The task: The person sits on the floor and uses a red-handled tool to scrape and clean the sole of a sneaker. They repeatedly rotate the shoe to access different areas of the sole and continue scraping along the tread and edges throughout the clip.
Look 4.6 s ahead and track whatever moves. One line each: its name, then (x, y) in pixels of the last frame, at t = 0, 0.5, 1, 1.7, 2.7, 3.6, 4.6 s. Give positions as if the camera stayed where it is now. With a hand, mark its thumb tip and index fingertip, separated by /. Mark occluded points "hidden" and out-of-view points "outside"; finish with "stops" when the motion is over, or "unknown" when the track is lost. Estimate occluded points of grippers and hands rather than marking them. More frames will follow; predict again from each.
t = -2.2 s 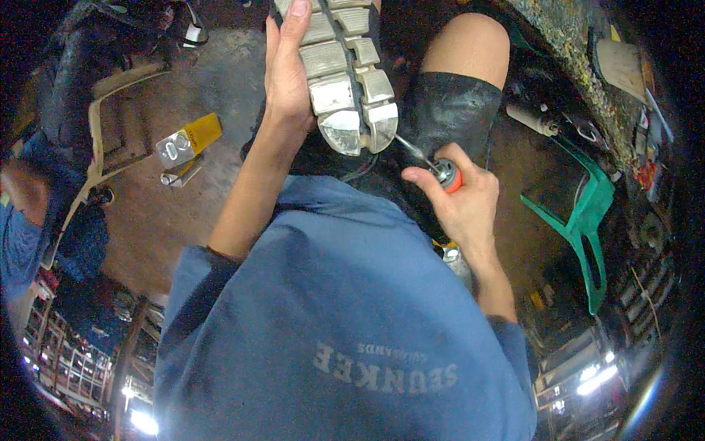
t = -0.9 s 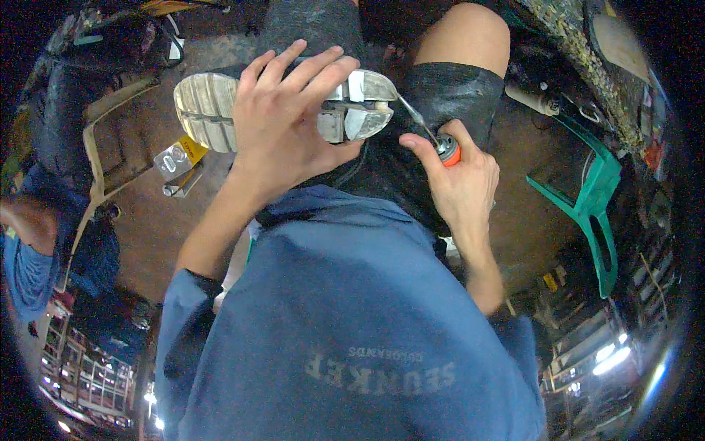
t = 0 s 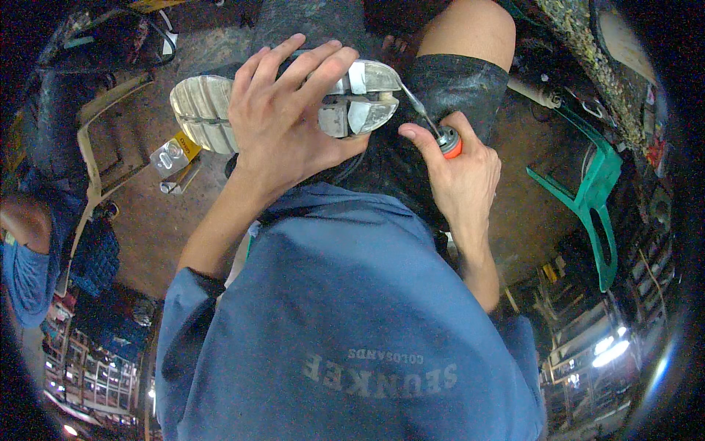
left hand: (356, 126)/(357, 55) (357, 127)/(360, 60) (354, 132)/(362, 66) (350, 133)/(361, 68) (351, 139)/(368, 71) (341, 137)/(363, 75) (320, 149)/(355, 83)
right hand: (401, 127)/(442, 134) (397, 125)/(439, 133) (388, 129)/(432, 127) (390, 134)/(434, 133) (400, 128)/(441, 129) (386, 150)/(433, 133) (398, 153)/(440, 135)

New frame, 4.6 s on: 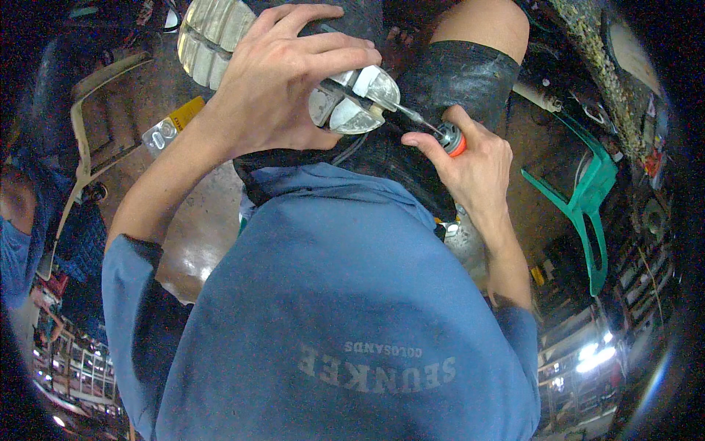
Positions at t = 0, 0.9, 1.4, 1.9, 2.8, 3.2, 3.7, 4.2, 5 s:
sneaker with off-white treaded sole: (286, 68) (285, 66) (286, 67) (288, 68) (279, 84) (278, 48) outside (223, 3) (232, 23)
red-handled tool with thin tip: (448, 137) (453, 141) (450, 139) (455, 135) (465, 88) (464, 117) hidden (359, 86) (343, 97)
left hand: (326, 127)/(369, 60) (322, 121)/(361, 52) (323, 123)/(362, 56) (347, 117)/(384, 58) (144, 96)/(212, 7) (129, 101)/(175, 4) (107, 74)/outside (106, 153)/(114, 24) (128, 157)/(124, 49)
right hand: (404, 138)/(447, 124) (412, 137)/(451, 131) (407, 136)/(448, 127) (417, 128)/(451, 123) (409, 95)/(444, 80) (395, 108)/(454, 40) unknown

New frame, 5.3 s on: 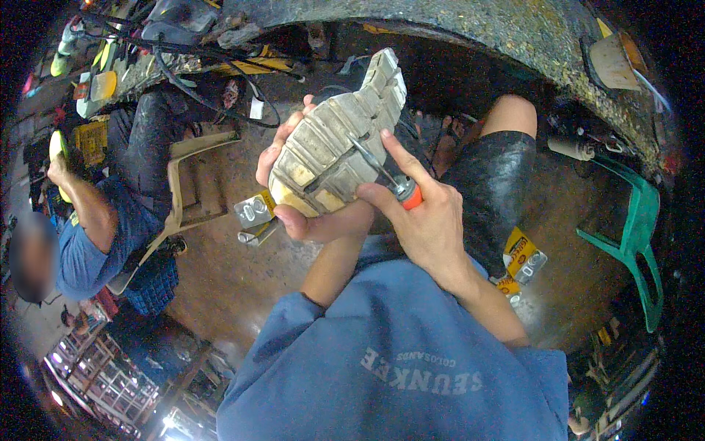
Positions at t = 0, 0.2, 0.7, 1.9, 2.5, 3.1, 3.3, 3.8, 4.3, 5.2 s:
sneaker with off-white treaded sole: (336, 141) (338, 142) (340, 145) (344, 164) (353, 167) (423, 157) (427, 161) stops
red-handled tool with thin tip: (404, 190) (405, 188) (403, 183) (414, 185) (498, 160) (514, 156) (510, 158) (502, 157) (497, 157) (496, 161)
left hand: (270, 216)/(268, 145) (274, 219)/(270, 145) (281, 227)/(278, 155) (247, 195)/(285, 118) (298, 52)/(373, 67) (423, 48)/(457, 84) (415, 66)/(455, 87) (416, 77)/(454, 94) (425, 81)/(456, 98) (421, 81)/(458, 99)
right hand: (367, 193)/(385, 136) (357, 192)/(384, 135) (361, 187)/(381, 131) (371, 194)/(395, 125) (459, 164)/(488, 135) (493, 153)/(511, 151) (497, 155)/(507, 148) (489, 153)/(502, 147) (480, 156)/(495, 147) (480, 157)/(494, 148)

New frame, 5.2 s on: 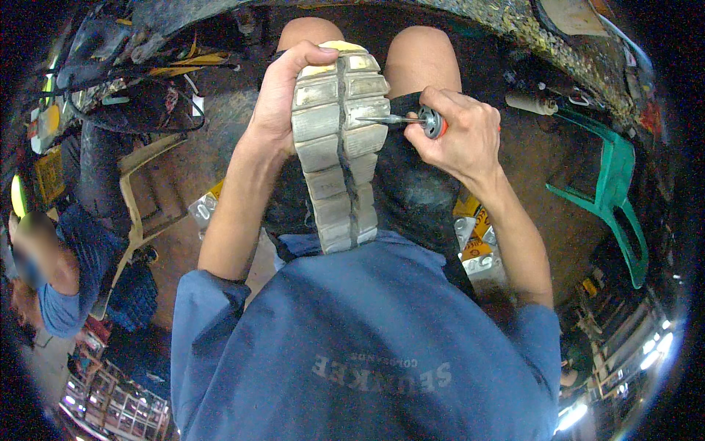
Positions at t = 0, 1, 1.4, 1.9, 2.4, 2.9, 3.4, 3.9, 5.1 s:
sneaker with off-white treaded sole: (340, 141) (331, 143) (334, 144) (341, 144) (168, 78) (174, 162) (195, 181) (196, 182) (212, 182)
red-handled tool with thin tip: (430, 122) (440, 121) (433, 120) (425, 127) (519, 26) (273, 176) (298, 204) (296, 206) (304, 201)
left hand: (318, 50)/(368, 60) (295, 54)/(353, 56) (303, 53)/(357, 57) (309, 35)/(356, 51) (59, 100)/(133, 1) (115, 217)/(127, 134) (143, 244)/(147, 166) (142, 241)/(149, 163) (174, 266)/(166, 188)
right hand: (409, 121)/(425, 109) (425, 115)/(441, 107) (412, 119)/(430, 109) (410, 118)/(429, 112) (444, 2)/outside (229, 196)/(237, 122) (264, 220)/(262, 148) (266, 223)/(257, 145) (267, 215)/(273, 146)

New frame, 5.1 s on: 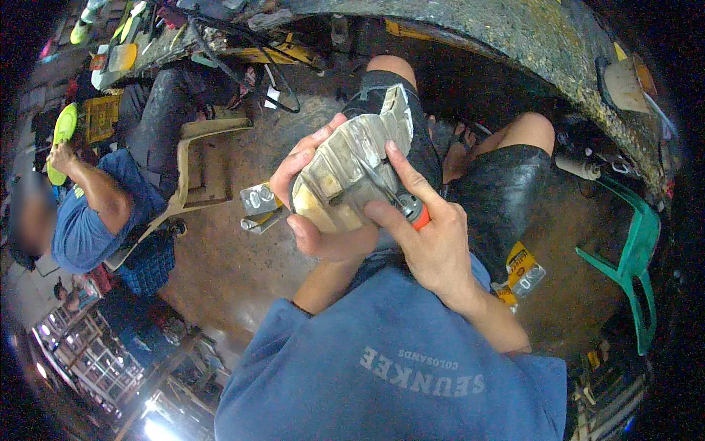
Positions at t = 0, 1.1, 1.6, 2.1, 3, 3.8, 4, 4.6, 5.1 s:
left hand: (280, 231)/(297, 153) (290, 239)/(311, 162) (286, 241)/(309, 163) (286, 244)/(308, 162) (275, 228)/(297, 149) (267, 215)/(295, 140) (264, 210)/(294, 137) (270, 219)/(299, 141) (279, 226)/(305, 144)
right hand: (373, 212)/(392, 153) (366, 212)/(395, 140) (362, 213)/(390, 137) (361, 217)/(389, 138) (375, 219)/(391, 147) (372, 214)/(384, 139) (375, 218)/(385, 143) (369, 211)/(386, 137) (371, 206)/(390, 138)

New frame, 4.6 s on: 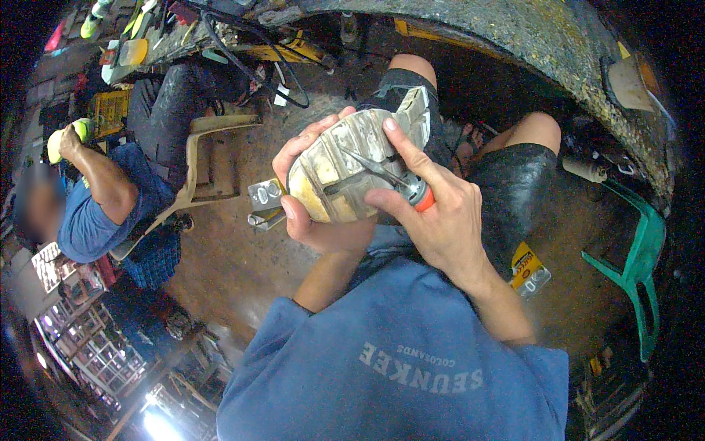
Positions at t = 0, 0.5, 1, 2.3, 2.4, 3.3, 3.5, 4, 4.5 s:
sneaker with off-white treaded sole: (352, 159) (358, 159) (360, 160) (367, 156) (370, 157) (359, 149) stops
red-handled tool with thin tip: (414, 191) (416, 191) (417, 193) (425, 203) (424, 204) (445, 187) (444, 185) (436, 177) (428, 178)
left hand: (272, 203)/(302, 129) (280, 211)/(308, 132) (281, 215)/(311, 136) (281, 197)/(326, 121) (280, 194)/(327, 118) (267, 102)/(352, 77) (273, 100)/(357, 76) (276, 100)/(356, 77) (270, 108)/(347, 81)
right hand: (371, 201)/(388, 128) (373, 195)/(393, 129) (376, 198)/(396, 134) (385, 213)/(403, 141) (383, 214)/(403, 140) (387, 194)/(411, 107) (395, 194)/(416, 116) (389, 177)/(417, 111) (378, 177)/(407, 112)

